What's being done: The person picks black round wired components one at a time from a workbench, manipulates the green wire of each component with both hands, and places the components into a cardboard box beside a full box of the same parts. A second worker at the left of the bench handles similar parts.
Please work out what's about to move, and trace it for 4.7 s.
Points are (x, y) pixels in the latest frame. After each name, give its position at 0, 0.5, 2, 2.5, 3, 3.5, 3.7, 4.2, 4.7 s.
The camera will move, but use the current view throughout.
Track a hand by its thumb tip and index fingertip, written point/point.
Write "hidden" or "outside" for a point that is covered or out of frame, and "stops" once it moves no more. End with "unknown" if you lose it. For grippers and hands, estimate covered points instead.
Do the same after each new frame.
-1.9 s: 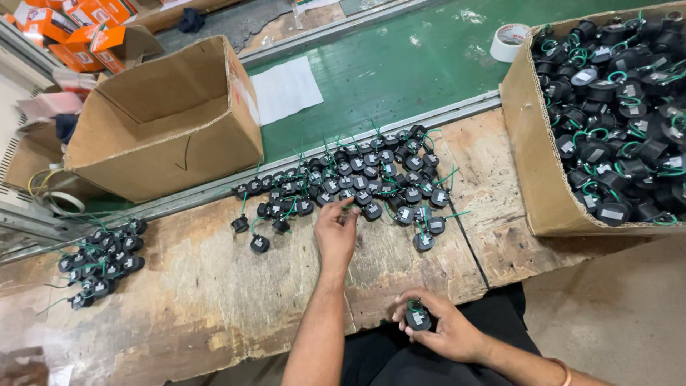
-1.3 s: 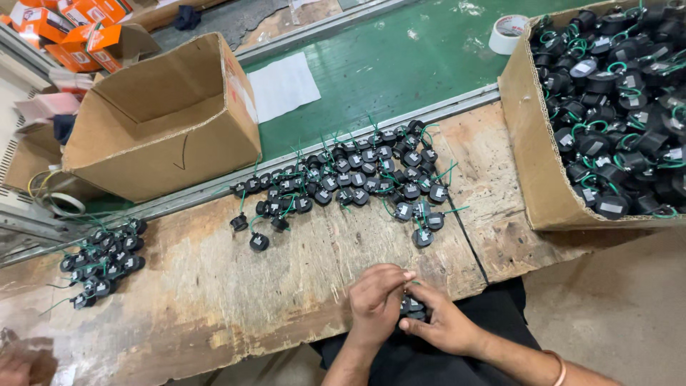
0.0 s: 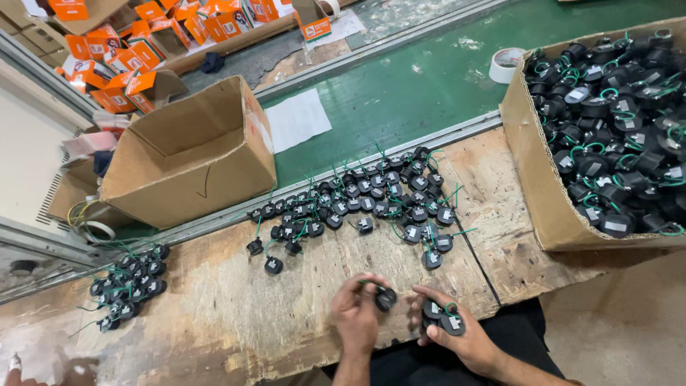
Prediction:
black round component with green wire: (452, 323) (445, 335) (452, 327) (678, 201) hidden hidden hidden hidden hidden
black round component with green wire: (385, 299) (422, 330) (432, 317) (638, 181) hidden hidden hidden hidden hidden
black round component with green wire: (364, 225) (364, 225) (426, 326) (601, 194) hidden hidden hidden hidden hidden
black round component with green wire: (293, 248) (293, 248) (293, 248) (293, 248) (293, 248) (295, 248) (308, 286) (421, 332) (412, 336)
left hand: (373, 282)/(375, 276) (420, 324)/(408, 318) (412, 324)/(396, 317) (355, 307)/(353, 302) (357, 301)/(355, 295) (294, 258)/(280, 247) (320, 281)/(308, 270) (415, 312)/(417, 302) (409, 323)/(389, 317)
right hand: (429, 334)/(416, 298) (419, 343)/(420, 316) (426, 333)/(419, 303) (611, 202)/(628, 170) (684, 74)/outside (487, 314)/(480, 308) (438, 340)/(426, 322) (419, 348)/(411, 325) (410, 348)/(407, 324)

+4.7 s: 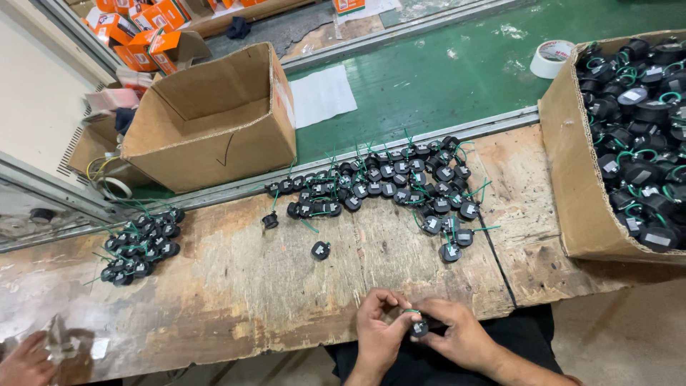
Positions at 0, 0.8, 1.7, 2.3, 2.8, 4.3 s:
black round component with green wire: (419, 327) (429, 319) (447, 318) (445, 314) (444, 319) hidden
black round component with green wire: (320, 251) (397, 318) (437, 309) (431, 303) (429, 308) (434, 350)
black round component with green wire: (270, 221) (270, 221) (270, 221) (297, 209) (355, 240) (353, 253)
left hand: (415, 313)/(396, 306) (386, 297)/(387, 290) (300, 242)/(288, 239) (318, 207)/(304, 185) (355, 240)/(351, 223) (411, 350)/(407, 334)
right hand: (413, 338)/(412, 314) (417, 331)/(411, 291) (424, 324)/(421, 302) (428, 318)/(415, 293) (424, 323)/(413, 306) (426, 372)/(413, 343)

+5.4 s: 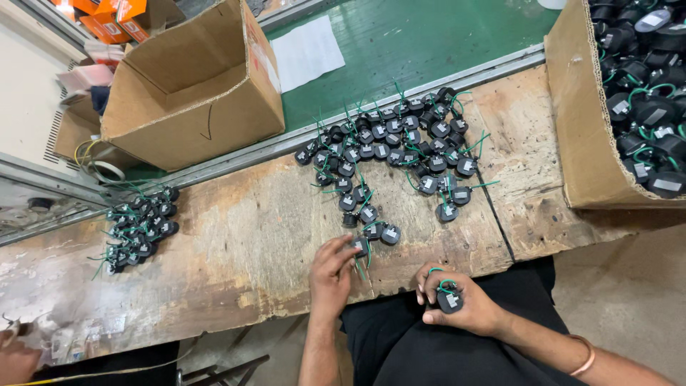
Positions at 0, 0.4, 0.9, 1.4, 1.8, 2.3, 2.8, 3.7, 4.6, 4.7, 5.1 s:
black round component with green wire: (450, 300) (450, 300) (448, 302) (445, 311) (456, 292) (456, 283) (446, 303) (449, 277) (467, 276) (514, 270) outside
black round component with green wire: (359, 247) (341, 254) (424, 296) (421, 305) (431, 286) (435, 268) (425, 290) (438, 254) (454, 255) (503, 246) outside
black round component with green wire: (373, 231) (373, 231) (373, 231) (373, 231) (354, 244) (419, 288) (409, 306) (411, 260) (427, 261) (467, 254) outside
black round component with green wire: (390, 235) (390, 235) (390, 235) (390, 235) (390, 235) (390, 235) (390, 235) (402, 297) (428, 284) (475, 281) hidden
left hand: (351, 261)/(354, 248) (335, 253)/(336, 243) (409, 286)/(410, 278) (376, 282)/(368, 276) (342, 245)/(340, 235) (406, 268)/(404, 263) (404, 292)/(383, 279) (380, 263)/(378, 258) (373, 270)/(363, 266) (327, 248)/(322, 247) (348, 240)/(330, 225)
right hand: (423, 322)/(437, 305) (423, 318)/(425, 299) (417, 318)/(412, 288) (420, 323)/(412, 299) (428, 304)/(416, 282) (431, 294)/(420, 260) (419, 313)/(412, 288) (429, 288)/(421, 250) (444, 295)/(438, 250) (492, 288)/(480, 239) outside

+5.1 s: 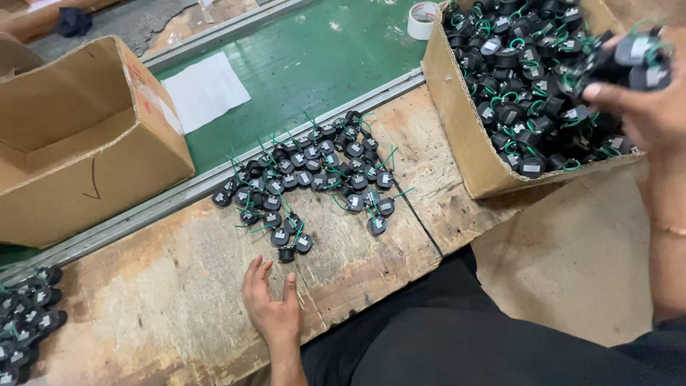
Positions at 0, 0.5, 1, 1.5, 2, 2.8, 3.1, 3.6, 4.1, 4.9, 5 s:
black round component with green wire: (286, 254) (295, 264) (300, 283) (376, 308) (377, 316) (388, 292) (385, 307) (391, 303) (384, 304) hidden hidden
black round component with green wire: (303, 243) (303, 243) (303, 243) (303, 243) (303, 243) (322, 274) (370, 304) (372, 305) hidden hidden hidden
black round component with green wire: (280, 237) (280, 237) (280, 237) (280, 237) (280, 237) (280, 237) (280, 237) (280, 237) (280, 240) (381, 301) (383, 298)
left hand: (292, 276)/(269, 265) (306, 275)/(283, 255) (303, 286)/(298, 273) (352, 292)/(353, 284) (350, 305)/(338, 303) (329, 272)/(323, 265) (372, 292)/(365, 281) (376, 301)/(360, 302) (293, 235)/(271, 226) (368, 288)/(368, 283) (373, 300)/(369, 293)
right hand: (584, 90)/(607, 49) (592, 9)/outside (607, 58)/(612, 41) (364, 330)/(342, 304) (371, 328)/(362, 307) (379, 308)/(365, 268) (377, 321)/(358, 276) (378, 316)/(369, 293) (381, 313)/(365, 286) (382, 316)/(373, 293) (385, 312)/(379, 290)

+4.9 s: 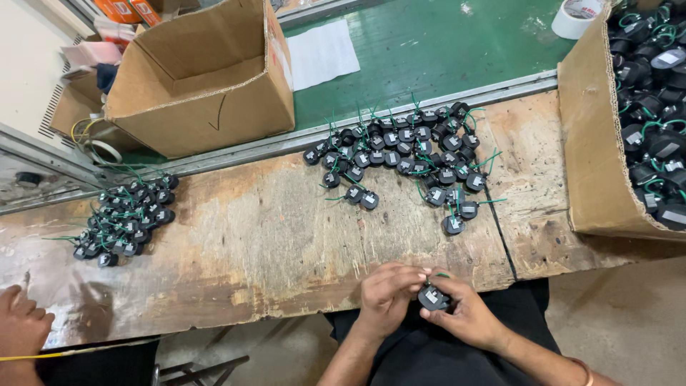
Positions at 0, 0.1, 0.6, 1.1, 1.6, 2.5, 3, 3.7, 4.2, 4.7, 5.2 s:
black round component with green wire: (433, 297) (436, 294) (443, 293) (434, 297) (437, 296) (455, 290) (454, 307) (447, 313) (480, 290) (458, 289) (461, 297)
bunch of black wired components: (128, 217) (128, 217) (128, 217) (133, 212) (237, 185) (355, 208) stops
black round component with green wire: hidden hidden hidden hidden hidden (345, 253) (373, 278) (426, 307) (454, 285) (436, 276) (438, 289)
black round component with green wire: hidden hidden hidden hidden hidden (314, 225) (314, 225) (314, 225) (305, 239) (426, 298) (425, 307)
left hand: (418, 282)/(420, 276) (419, 295)/(417, 286) (296, 233)/(284, 227) (137, 184)/(96, 187) (245, 185)/(220, 160) (316, 246)/(311, 233) (363, 275)/(365, 264) (423, 294)/(404, 293) (313, 237)/(304, 220) (423, 283)/(416, 274) (426, 294)/(405, 291)
right hand: (421, 314)/(419, 290) (426, 312)/(426, 288) (437, 309)/(435, 286) (426, 313)/(421, 288) (431, 308)/(427, 284) (447, 305)/(443, 287) (426, 321)/(415, 287) (420, 320)/(423, 293) (460, 298)/(449, 270) (437, 293)/(425, 259) (430, 301)/(422, 270)

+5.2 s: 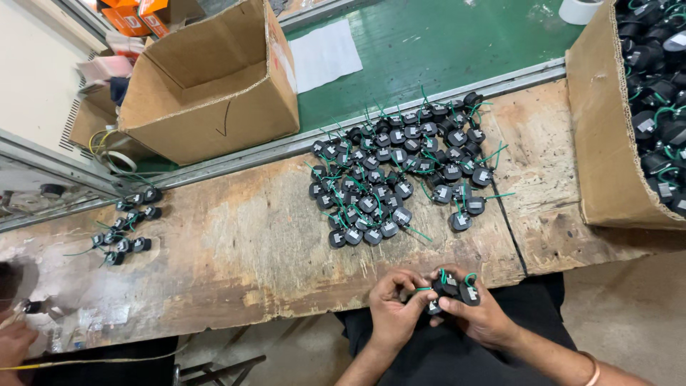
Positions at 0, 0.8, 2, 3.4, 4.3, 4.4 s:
black round component with green wire: (469, 294) (476, 281) (497, 297) hidden hidden hidden
black round component with green wire: (448, 285) (457, 264) (474, 280) hidden hidden hidden
black round component with green wire: (434, 305) (438, 276) (456, 281) hidden hidden hidden
black round component with green wire: (337, 238) (362, 280) (454, 302) hidden hidden hidden
black round component with green wire: (354, 236) (354, 236) (354, 236) (444, 310) (453, 308) (453, 307)
left hand: (435, 291)/(414, 288) (359, 277)/(352, 269) (366, 257)/(353, 237) (427, 307)/(418, 294) (410, 288)/(393, 277) (399, 280)/(382, 267)
right hand: (440, 298)/(431, 268) (455, 285)/(445, 248) (457, 303)/(456, 272) (492, 306)/(479, 246) (438, 317)/(439, 296) (437, 315)/(437, 295)

